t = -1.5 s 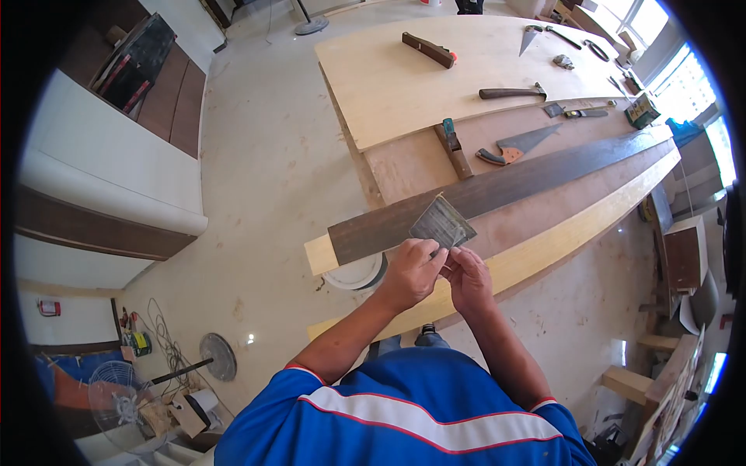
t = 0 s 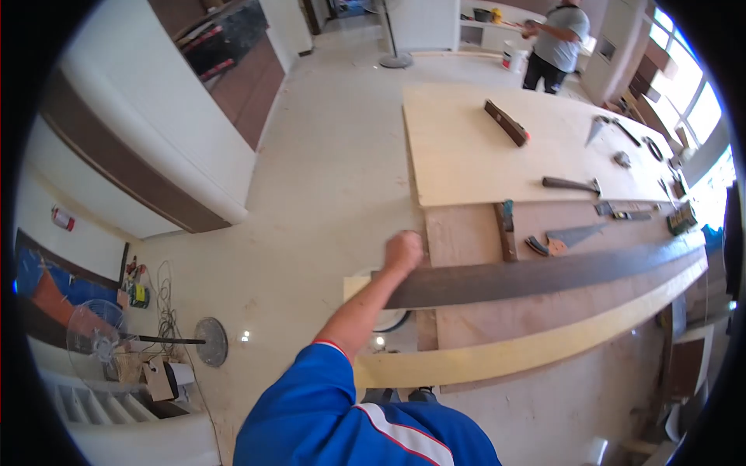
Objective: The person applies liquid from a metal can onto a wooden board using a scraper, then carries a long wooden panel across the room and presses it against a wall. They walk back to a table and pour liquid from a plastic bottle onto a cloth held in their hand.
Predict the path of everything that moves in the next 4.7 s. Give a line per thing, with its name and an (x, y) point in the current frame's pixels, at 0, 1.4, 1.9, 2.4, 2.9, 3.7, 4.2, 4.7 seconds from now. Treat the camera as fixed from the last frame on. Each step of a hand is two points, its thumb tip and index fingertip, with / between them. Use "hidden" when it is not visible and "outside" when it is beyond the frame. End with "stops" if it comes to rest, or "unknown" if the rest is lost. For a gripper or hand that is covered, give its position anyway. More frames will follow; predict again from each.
flat gray scraper: hidden (470, 228) (420, 224) (441, 233) (462, 242) stops
left hand: (417, 243)/(415, 244) (465, 240)/(455, 240) (414, 228)/(407, 231) unknown
right hand: (504, 441)/(502, 442) (491, 460)/(485, 462) (488, 459)/(483, 462) unknown

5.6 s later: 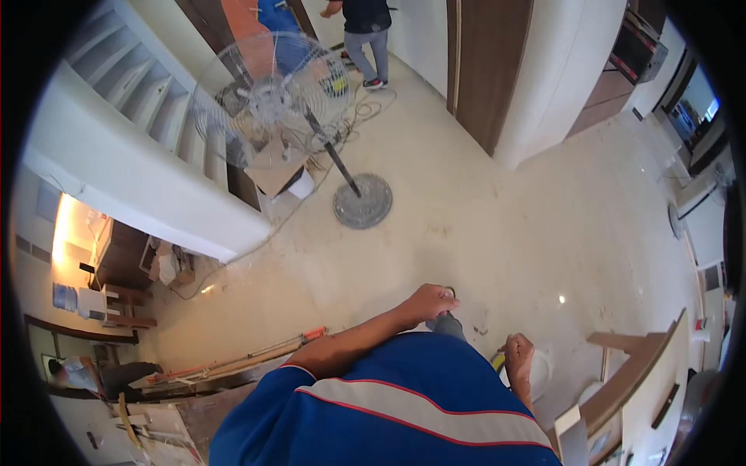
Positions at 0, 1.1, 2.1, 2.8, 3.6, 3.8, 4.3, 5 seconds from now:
long brown wood-grain panel: (501, 116) (501, 116) (501, 116) (501, 116) (501, 116) (501, 116) outside outside
left hand: (457, 304)/(453, 307) (459, 67)/(458, 72) (408, 4)/(406, 7) (416, 9)/(415, 13) outside/(409, 3) (423, 0)/(423, 0) outside outside
right hand: (511, 340)/(508, 349) (501, 109)/(498, 113) (459, 31)/(459, 31) (421, 16)/(429, 13) outside outside outside outside

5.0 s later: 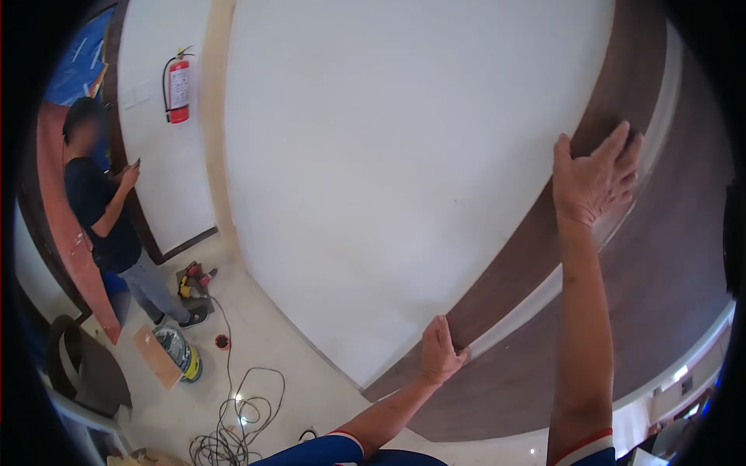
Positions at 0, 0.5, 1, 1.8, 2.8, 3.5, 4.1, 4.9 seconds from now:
long brown wood-grain panel: (554, 221) (493, 298) (538, 263) (529, 287) (565, 252) (617, 162) (630, 171) (636, 247)
left hand: (465, 346)/(443, 315) (445, 363)/(422, 330) (445, 377)/(425, 341) (424, 352)/(412, 365) (407, 373)/(406, 376) (401, 388)/(399, 387) (384, 417)/(386, 413) (381, 443)/(384, 438)
right hand: (571, 139)/(627, 124) (567, 138)/(628, 131) (621, 147)/(636, 164) (637, 166)/(622, 167) (636, 180)/(625, 227) (650, 232)/(620, 273) (665, 264)/(627, 309) (690, 318)/(651, 363)

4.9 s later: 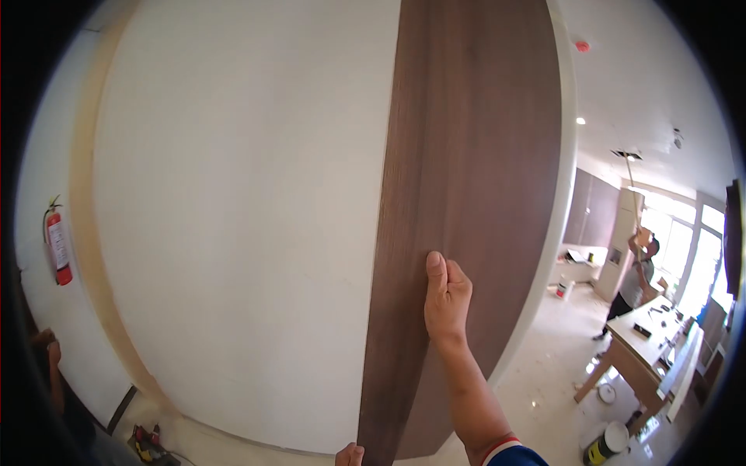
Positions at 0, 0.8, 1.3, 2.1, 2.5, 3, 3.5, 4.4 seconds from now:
long brown wood-grain panel: (410, 239) (503, 279) (590, 333) (609, 323) (627, 320) (673, 320) (684, 349) hidden
left hand: (364, 446)/(366, 447) (419, 451)/(414, 444) (474, 456)/(470, 450) (514, 407)/(505, 409) (548, 403)/(545, 403) (607, 399)/(603, 400) (631, 404)/(627, 407) (684, 406)/(679, 411)
right hand: (432, 254)/(437, 285) (529, 253)/(524, 282) (647, 292)/(631, 313) (638, 306)/(627, 317) (651, 307)/(643, 314) (692, 316)/(685, 325) (699, 337)/(693, 338) unknown

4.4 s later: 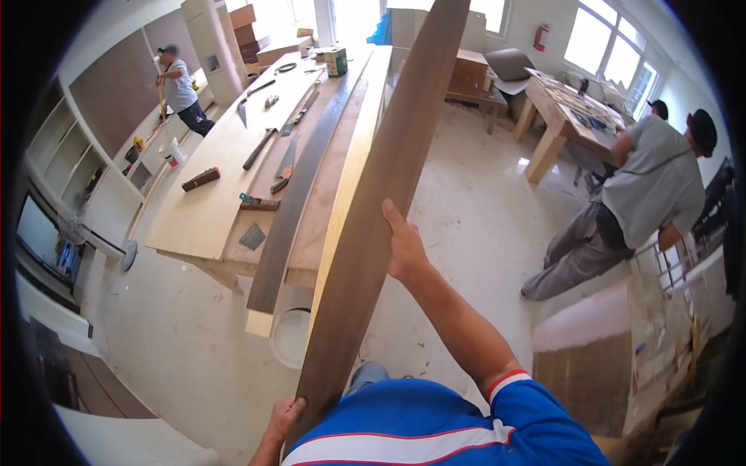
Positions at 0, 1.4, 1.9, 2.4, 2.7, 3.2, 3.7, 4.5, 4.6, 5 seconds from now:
long brown wood-grain panel: (371, 227) (416, 112) (402, 100) (398, 93) (398, 99) (398, 99) (395, 99) (388, 105) (389, 106) (382, 145)
left hand: (302, 400)/(301, 411) (378, 241)/(376, 258) (360, 193)/(362, 209) (361, 155)/(364, 173) (375, 159)/(380, 178) (370, 165)/(376, 182) (371, 169)/(377, 185) (375, 179)/(380, 192) stops
right hand: (389, 201)/(371, 203) (422, 95)/(411, 104) (407, 83)/(396, 92) (401, 80)/(391, 86) (400, 84)/(393, 94) (399, 83)/(396, 93) (397, 81)/(392, 92) (390, 82)/(385, 93) stops

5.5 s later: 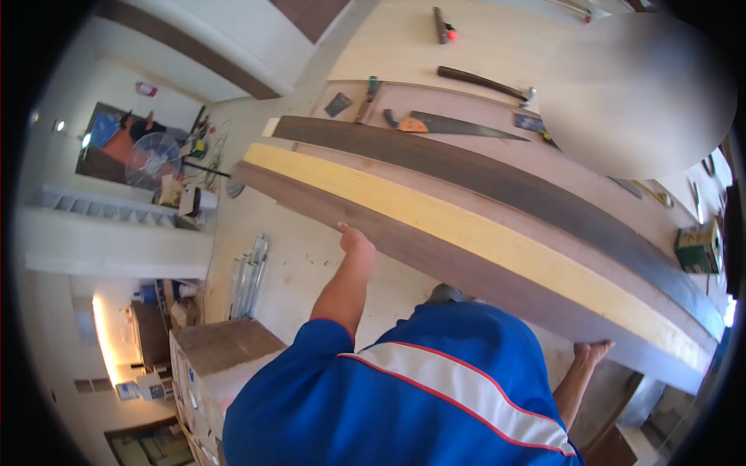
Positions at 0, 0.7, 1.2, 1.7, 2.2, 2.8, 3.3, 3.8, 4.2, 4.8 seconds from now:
long brown wood-grain panel: (460, 268) (510, 300) (515, 296) (520, 293) (519, 286) (643, 350) stops
crumpled gray-white cloth: (623, 104) (623, 104) (623, 104) (623, 104) (623, 104) (623, 104) (623, 104) (626, 106) (660, 140) outside
long pale yellow wooden strip: (460, 228) (529, 250) (529, 250) (540, 255) (642, 321) stops
left hand: (338, 223)/(353, 231) (329, 229)/(344, 227) (332, 225)/(348, 229) (333, 221)/(353, 239) (342, 218)/(343, 231) (511, 258)/(505, 234) (604, 148)/(595, 131) (626, 120)/(622, 98) (662, 150)/(658, 148) outside
right hand: (613, 337)/(606, 322) (603, 344)/(592, 331) (602, 342)/(592, 327) (604, 336)/(590, 323) (600, 336)/(586, 320) (574, 375)/(571, 371) (562, 410)/(557, 411) (535, 439)/(530, 441) (591, 422)/(585, 424) (642, 460)/(646, 450)

